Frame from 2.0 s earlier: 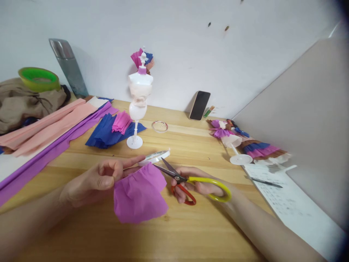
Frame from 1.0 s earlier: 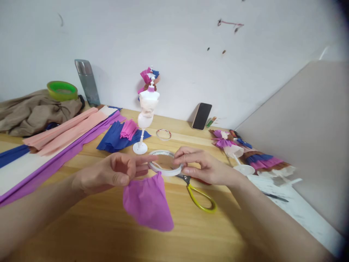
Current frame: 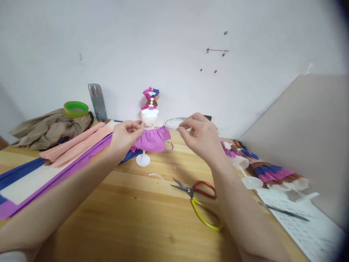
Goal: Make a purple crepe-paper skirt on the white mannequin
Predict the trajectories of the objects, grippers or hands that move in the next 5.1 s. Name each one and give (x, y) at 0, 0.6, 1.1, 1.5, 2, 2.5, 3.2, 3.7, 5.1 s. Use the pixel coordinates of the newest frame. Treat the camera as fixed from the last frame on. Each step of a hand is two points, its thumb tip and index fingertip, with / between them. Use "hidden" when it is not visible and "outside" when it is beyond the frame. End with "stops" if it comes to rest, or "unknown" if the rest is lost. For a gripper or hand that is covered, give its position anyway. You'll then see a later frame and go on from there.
white tape roll: (177, 124) (175, 123) (169, 123) (165, 121) (164, 121) (163, 119) (164, 120) (164, 119) (166, 117)
purple crepe-paper skirt: (152, 139) (149, 139) (147, 138) (147, 138) (145, 138) (144, 137) (145, 137) (144, 137) (147, 139)
left hand: (147, 129)/(141, 132) (147, 128)/(141, 131) (146, 126)/(140, 128) (148, 125)/(141, 127) (147, 125)/(140, 126) (147, 127)/(141, 125) (147, 126)/(141, 124) (148, 125)/(142, 123) (150, 125)/(148, 123)
right hand: (181, 127)/(178, 130) (179, 124)/(176, 128) (173, 123)/(170, 127) (166, 124)/(164, 127) (165, 124)/(163, 128) (164, 125)/(162, 127) (165, 126)/(163, 127) (166, 125)/(164, 127) (163, 126)/(163, 129)

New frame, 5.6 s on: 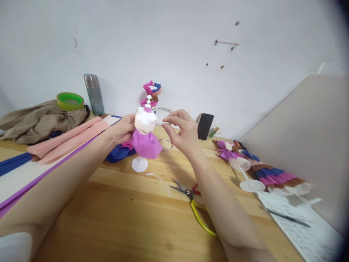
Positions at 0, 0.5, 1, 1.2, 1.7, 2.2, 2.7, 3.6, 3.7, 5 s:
white tape roll: (162, 115) (164, 115) (163, 111) (161, 111) (157, 114) (159, 113) (160, 112) (156, 113) (154, 113) (157, 114)
purple crepe-paper skirt: (147, 144) (145, 143) (145, 145) (147, 147) (150, 151) (156, 156) (160, 162) (163, 175) (163, 177) (164, 170)
white miniature mannequin: (145, 130) (147, 130) (152, 133) (159, 135) (163, 139) (168, 143) (171, 146) (182, 162) (182, 164) (181, 154)
left hand: (149, 125)/(146, 122) (147, 128)/(148, 121) (150, 131)/(151, 124) (155, 132)/(154, 129) (160, 138)/(163, 138) (164, 144)/(172, 146) (169, 147)/(176, 148) (180, 165)/(184, 167) (179, 165)/(183, 168) (180, 148)/(185, 159)
right hand: (164, 123)/(162, 124) (163, 123)/(163, 124) (169, 122)/(165, 123) (171, 125)/(166, 124) (169, 126)/(166, 127) (167, 121)/(165, 123) (167, 119)/(165, 121) (167, 125)/(162, 123) (165, 126)/(161, 124) (168, 123)/(163, 121)

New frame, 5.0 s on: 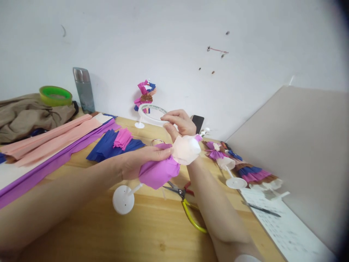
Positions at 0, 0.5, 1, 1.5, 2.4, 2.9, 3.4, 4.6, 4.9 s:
purple crepe-paper skirt: (160, 171) (160, 171) (161, 170) (161, 167) (159, 166) (159, 164) (159, 162) (156, 168) (152, 161)
white miniature mannequin: (176, 155) (176, 156) (176, 156) (176, 154) (174, 154) (173, 155) (173, 154) (166, 154) (155, 144)
left hand: (177, 149)/(180, 159) (175, 154)/(180, 160) (176, 154)/(181, 159) (171, 149)/(176, 157) (170, 153)/(166, 160) (168, 156)/(150, 156) (168, 154)/(152, 154) (159, 147)/(165, 149) (150, 143)/(158, 146)

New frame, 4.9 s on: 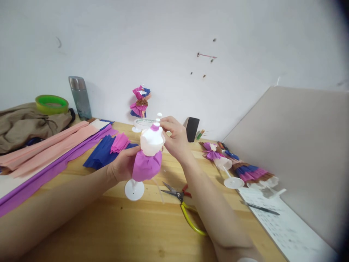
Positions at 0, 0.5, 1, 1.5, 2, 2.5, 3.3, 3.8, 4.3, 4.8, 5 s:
white tape roll: (146, 124) (145, 123) (147, 122) (149, 128) (152, 134) (148, 138) (141, 137) (139, 138) (138, 147) (145, 189) (141, 189)
purple crepe-paper skirt: (147, 165) (147, 163) (145, 164) (145, 164) (126, 164) (117, 163) (115, 163) (112, 165) stops
white miniature mannequin: (150, 148) (148, 146) (146, 146) (147, 147) (127, 144) (119, 144) (117, 145) stops
right hand: (156, 128)/(151, 129) (157, 127)/(152, 129) (156, 127)/(152, 129) (157, 128)/(153, 131) (153, 135)/(153, 139) (151, 142)/(153, 149) (143, 140)/(145, 145) (140, 141)/(143, 146) (144, 147)/(149, 156) (141, 160)/(142, 164) (139, 162)/(140, 166)

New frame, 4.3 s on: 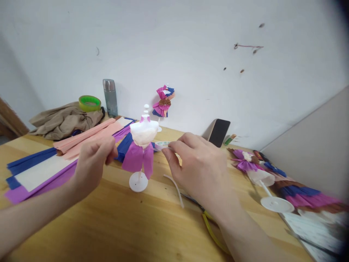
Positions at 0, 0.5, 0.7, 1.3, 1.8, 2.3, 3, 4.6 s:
scissors with red and yellow handles: (204, 213) (204, 213) (204, 213) (204, 213) (204, 213) (204, 213) (204, 213) (202, 160)
white tape roll: (162, 146) (169, 188) (165, 187) (164, 195) (160, 200) (159, 202) (162, 214) (159, 218)
left hand: (119, 143)/(113, 164) (169, 196)/(170, 187) (177, 201)/(171, 206) (187, 223)/(176, 219) (171, 218)/(168, 221) (168, 214)/(168, 224) (166, 236)/(166, 238) outside/(168, 261)
right hand: (169, 146)/(173, 156) (166, 159)/(166, 163) (163, 160)/(165, 165) (158, 168)/(170, 167) (159, 159)/(170, 157) (162, 153)/(168, 162) (174, 156)/(179, 166) (216, 161)/(194, 166)

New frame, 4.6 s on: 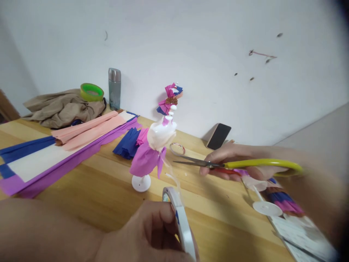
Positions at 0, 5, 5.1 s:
scissors with red and yellow handles: (224, 166) (183, 164) (184, 167)
white tape roll: (179, 222) hidden (173, 230)
purple crepe-paper skirt: (147, 160) (141, 162) (141, 165)
white miniature mannequin: (158, 143) (156, 146) (159, 151)
right hand: (241, 169)/(207, 169) (210, 167)/(171, 182) (212, 173)/(174, 183)

